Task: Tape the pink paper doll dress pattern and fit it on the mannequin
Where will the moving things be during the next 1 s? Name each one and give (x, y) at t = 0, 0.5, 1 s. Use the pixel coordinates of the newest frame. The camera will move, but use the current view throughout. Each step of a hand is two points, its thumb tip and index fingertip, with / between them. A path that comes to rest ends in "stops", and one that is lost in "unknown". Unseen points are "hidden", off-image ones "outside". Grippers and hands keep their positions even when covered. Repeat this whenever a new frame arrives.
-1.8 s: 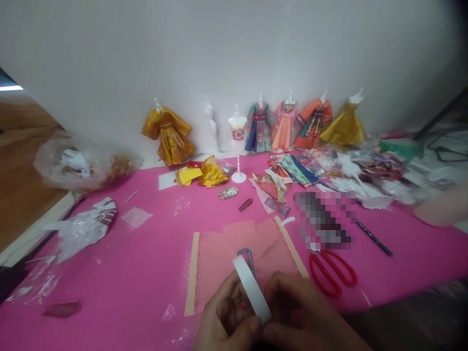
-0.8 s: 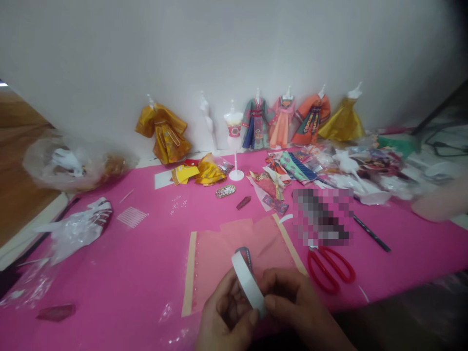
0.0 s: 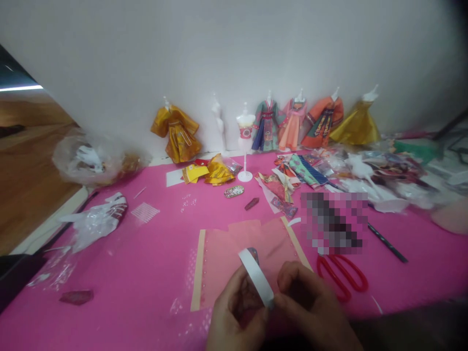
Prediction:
left hand: (274, 302)/(265, 258) (266, 297)/(258, 260) (276, 299)/(265, 263)
right hand: (271, 297)/(283, 300) (277, 295)/(286, 309) (277, 300)/(295, 310)

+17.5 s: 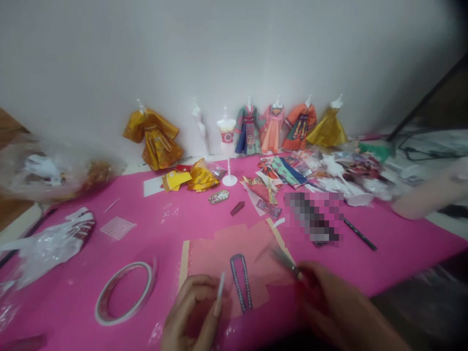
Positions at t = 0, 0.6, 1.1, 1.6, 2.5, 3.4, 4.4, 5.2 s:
red-handled scissors: (301, 277) (319, 264) (317, 261) stops
small white tape strip: hidden hidden (231, 307) (234, 312) (228, 306) (200, 235) (186, 243) (187, 243)
right hand: (305, 293)/(298, 277) (320, 268)/(314, 257) (320, 265)/(313, 254) (303, 283)/(303, 287) (236, 295)/(245, 305) (208, 230)/(206, 239) (199, 236)/(187, 249) (199, 236)/(190, 247)

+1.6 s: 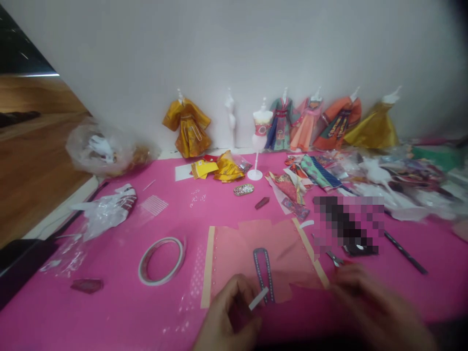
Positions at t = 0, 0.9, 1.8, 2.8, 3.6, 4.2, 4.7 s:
small white tape strip: (259, 298) (252, 290) (226, 220) (211, 225) stops
left hand: (255, 323)/(254, 314) (240, 310)/(243, 300) (220, 273)/(230, 247) (223, 267)/(223, 252) (221, 269)/(224, 251) (225, 267)/(221, 248) (224, 266)/(221, 246)
right hand: (333, 287)/(331, 291) (262, 282)/(271, 294) (236, 217)/(231, 226) (224, 222)/(214, 232) (224, 222)/(215, 231) (226, 224)/(217, 236) (229, 225)/(218, 236)

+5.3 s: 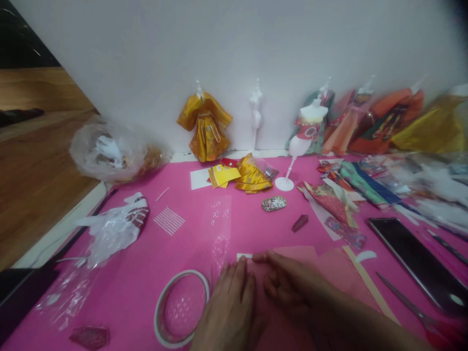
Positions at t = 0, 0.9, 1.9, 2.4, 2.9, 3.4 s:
left hand: (253, 304)/(253, 274) (257, 302)/(254, 273) (258, 302)/(254, 268) (256, 296)/(252, 269) (256, 295)/(252, 270) (262, 295)/(252, 261)
right hand: (264, 251)/(256, 273) (263, 249)/(255, 271) (256, 282)/(251, 270) (252, 273)/(249, 261) (257, 278)/(253, 269) (315, 306)/(293, 283)

